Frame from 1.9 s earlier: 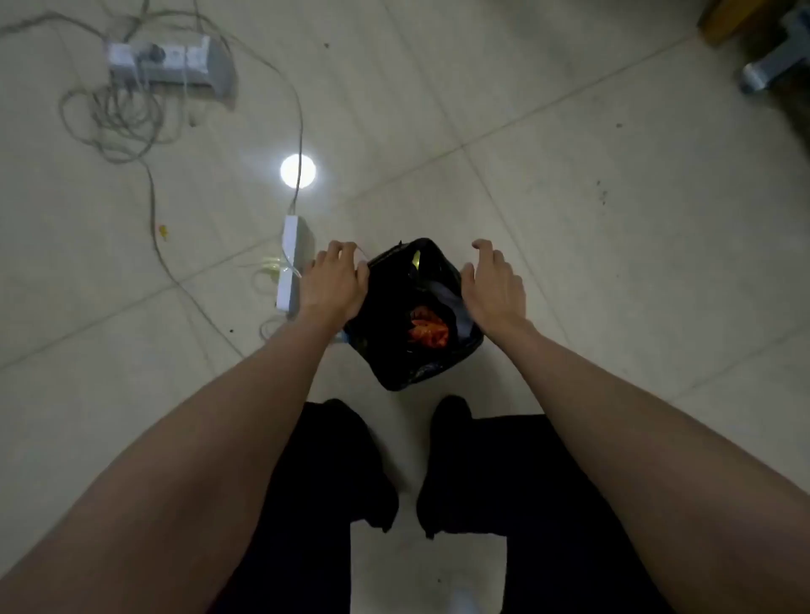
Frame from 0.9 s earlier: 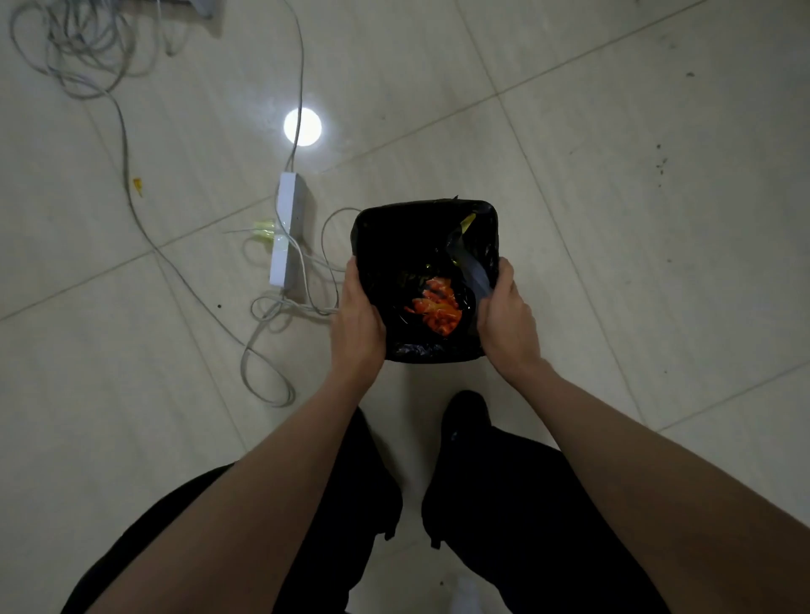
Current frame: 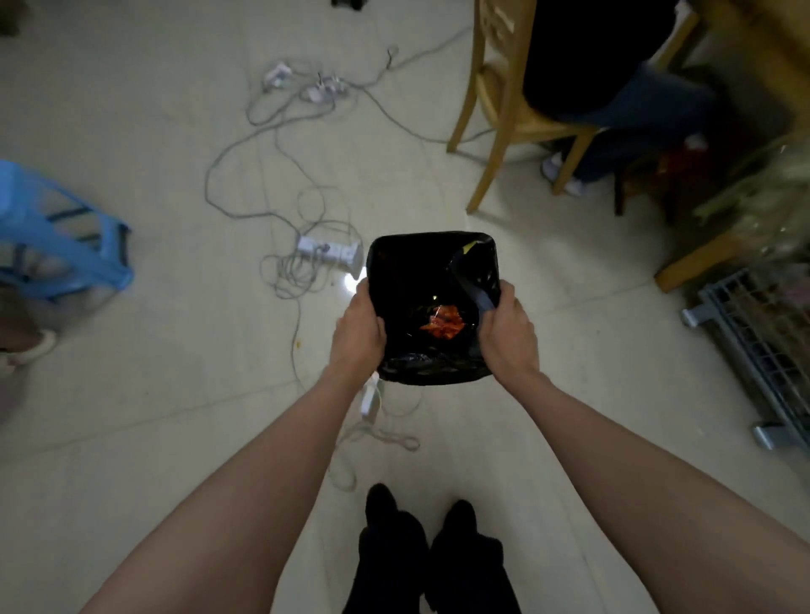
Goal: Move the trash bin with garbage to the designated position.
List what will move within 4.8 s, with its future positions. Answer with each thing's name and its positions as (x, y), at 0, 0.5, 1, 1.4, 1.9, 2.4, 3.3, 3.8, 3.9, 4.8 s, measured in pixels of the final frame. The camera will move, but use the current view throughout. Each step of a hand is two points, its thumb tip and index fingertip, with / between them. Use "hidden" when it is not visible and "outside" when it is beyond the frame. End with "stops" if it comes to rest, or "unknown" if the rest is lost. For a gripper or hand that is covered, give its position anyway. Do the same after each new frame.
small black square trash bin: (433, 308) (330, 103) outside outside outside outside outside outside outside outside
black garbage bag with blue drawstring: (433, 305) (331, 79) outside outside outside outside outside outside outside outside
left hand: (376, 311)/(377, 280) (229, 111)/(237, 79) outside outside outside outside outside outside outside outside
right hand: (494, 309)/(500, 285) (460, 81)/(457, 59) outside outside outside outside outside outside outside outside

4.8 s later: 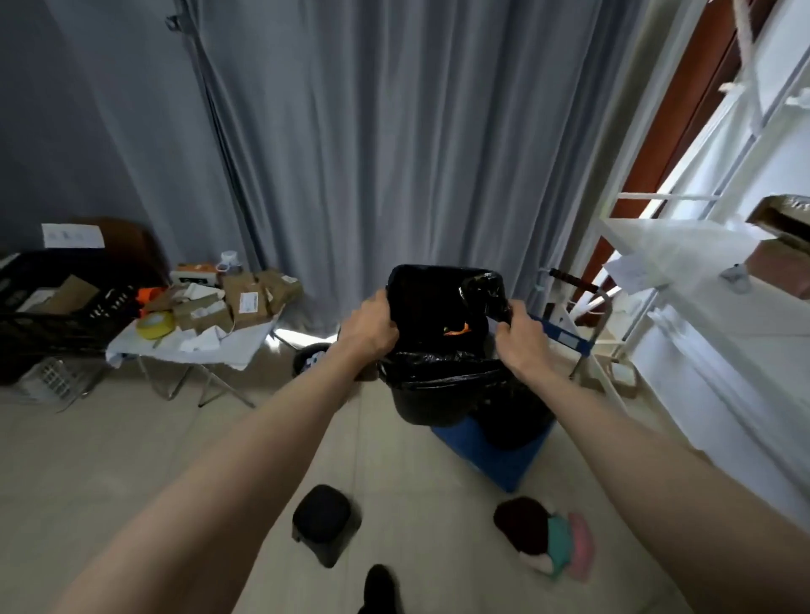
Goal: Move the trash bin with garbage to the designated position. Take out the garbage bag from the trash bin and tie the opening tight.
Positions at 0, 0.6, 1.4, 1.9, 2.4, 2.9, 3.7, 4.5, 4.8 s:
small black square trash bin: (444, 346) (375, 251) (346, 225) (387, 255) (403, 334) (404, 378) (394, 388) stops
black garbage bag with blue drawstring: (444, 329) (374, 243) (346, 224) (388, 256) (404, 334) (405, 378) (395, 386) stops
left hand: (389, 323)/(385, 300) (335, 241)/(333, 228) (316, 221)/(316, 214) (362, 249)/(368, 235) (382, 325)/(387, 311) (386, 372)/(391, 355) (378, 380)/(383, 360) (367, 386)/(370, 386) (367, 389)/(369, 389)
right hand: (506, 322)/(506, 306) (411, 228)/(411, 222) (373, 217)/(374, 213) (410, 256)/(416, 253) (422, 343)/(433, 329) (420, 382)/(429, 372) (410, 390)/(417, 379) (405, 401)/(407, 405) (404, 396)/(405, 397)

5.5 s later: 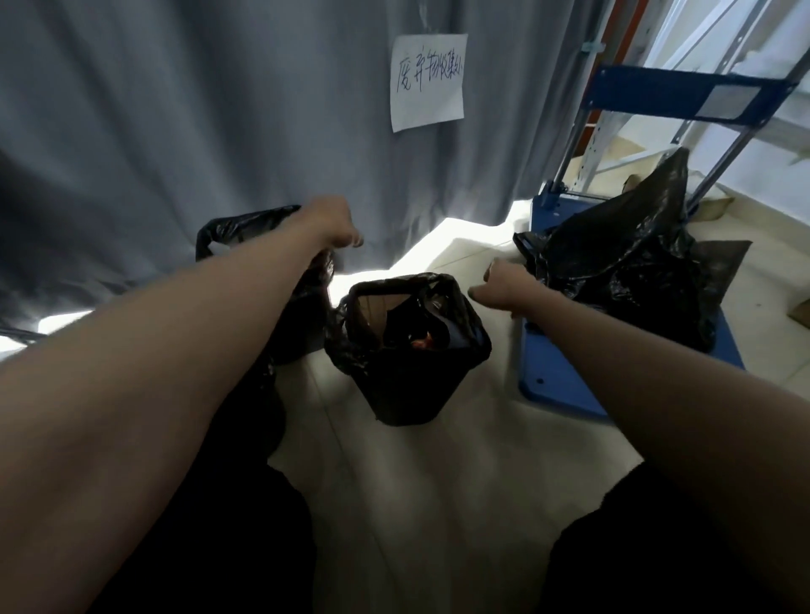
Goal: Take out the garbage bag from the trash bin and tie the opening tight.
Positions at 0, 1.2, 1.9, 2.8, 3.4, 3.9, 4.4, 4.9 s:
black garbage bag with blue drawstring: (408, 328) (415, 319) (419, 322) (413, 320) (395, 315) (408, 315) (411, 313) (415, 318)
left hand: (360, 243)/(347, 237) (373, 275)/(360, 259) (336, 250)/(332, 245) (332, 270)/(325, 274) (328, 278)/(327, 274) (334, 279)/(337, 275) (361, 281)/(349, 277) (384, 291)/(402, 279)
right hand: (468, 292)/(490, 282) (459, 265)/(466, 263) (480, 283)/(479, 280) (433, 264)/(436, 243) (336, 264)/(345, 269) (387, 248)/(386, 246) (392, 252)/(395, 254) (435, 280)/(440, 285)

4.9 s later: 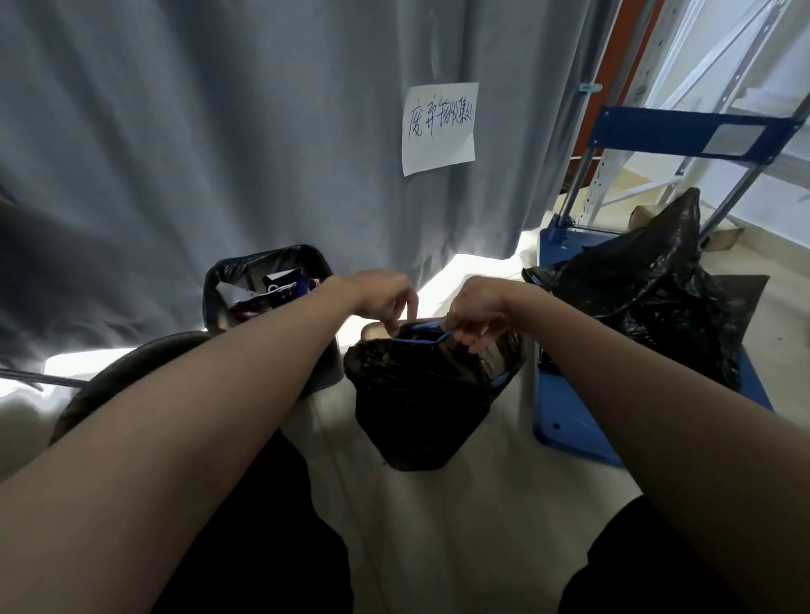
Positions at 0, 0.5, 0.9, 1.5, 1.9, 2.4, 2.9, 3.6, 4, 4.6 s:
left hand: (392, 335)/(410, 322) (384, 322)/(388, 317) (378, 303)/(388, 298) (452, 335)/(445, 329) (495, 341)/(464, 338) (470, 338)/(464, 332) (446, 329)/(437, 317) (427, 285)/(420, 283) (450, 321)/(437, 316) (433, 282)/(425, 280)
right hand: (445, 326)/(450, 330) (433, 319)/(436, 324) (440, 299)/(446, 324) (482, 353)/(495, 351) (479, 330)/(484, 333) (482, 350)/(470, 342) (462, 346)/(468, 332) (483, 345)/(493, 335) (449, 342)/(469, 342) (456, 380)/(465, 370)

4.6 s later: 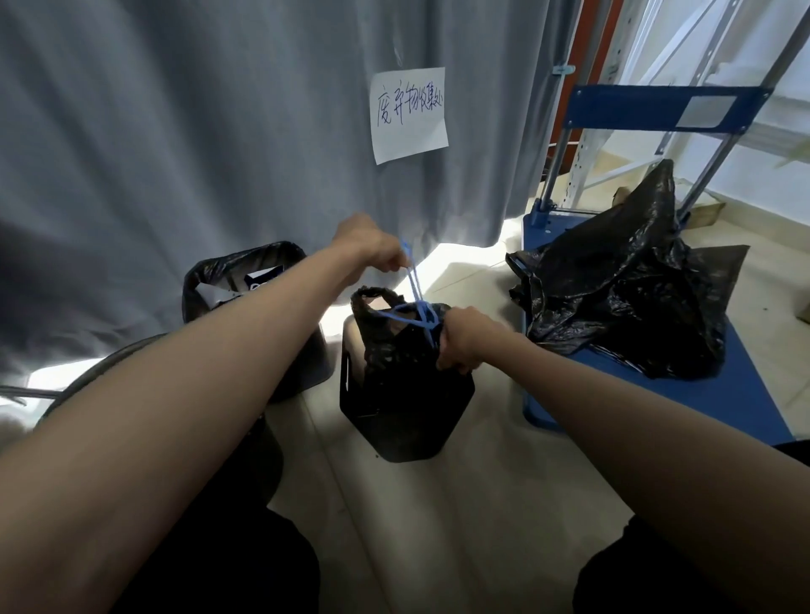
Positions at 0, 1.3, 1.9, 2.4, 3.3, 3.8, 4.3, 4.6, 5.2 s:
left hand: (409, 266)/(400, 264) (425, 290)/(413, 283) (419, 256)/(410, 254) (414, 295)/(399, 284) (391, 235)/(376, 237) (417, 260)/(403, 257) (426, 239)/(415, 235) (431, 267)/(419, 254) (393, 300)/(391, 292)
right hand: (439, 364)/(447, 353) (441, 312)/(440, 315) (430, 294)/(426, 288) (421, 299)/(421, 307) (432, 285)/(427, 296) (416, 286)/(420, 276) (402, 298)/(399, 301) (405, 283)/(405, 293) (419, 282)/(418, 291)

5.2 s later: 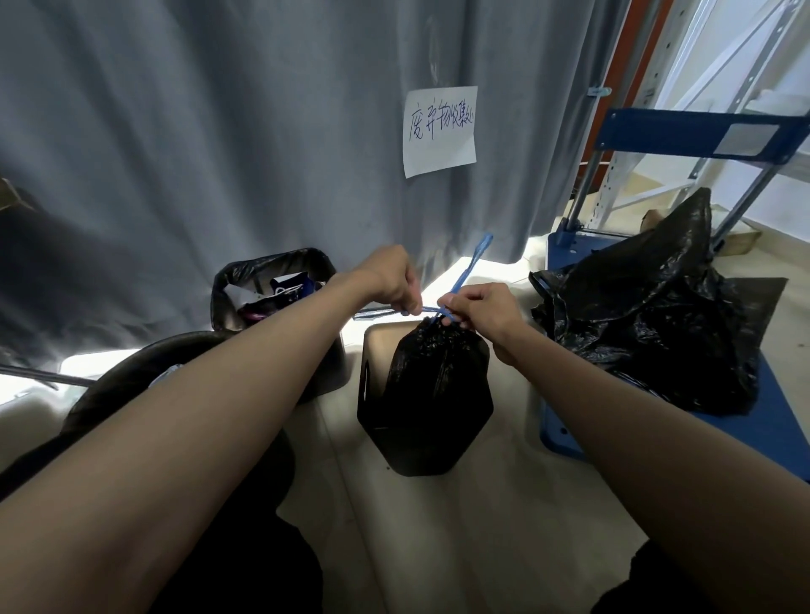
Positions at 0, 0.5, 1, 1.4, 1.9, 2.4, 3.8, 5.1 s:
left hand: (417, 315)/(415, 307) (438, 315)/(439, 301) (454, 311)/(453, 312) (421, 308)/(429, 315) (425, 314)/(425, 322) (420, 300)/(427, 304) (411, 305)/(416, 300) (450, 334)/(442, 313)
right hand: (445, 299)/(442, 307) (453, 299)/(449, 306) (455, 318)/(454, 316) (432, 315)/(440, 315) (429, 315)/(442, 325) (451, 288)/(455, 301) (433, 312)/(424, 315) (438, 313)/(445, 321)

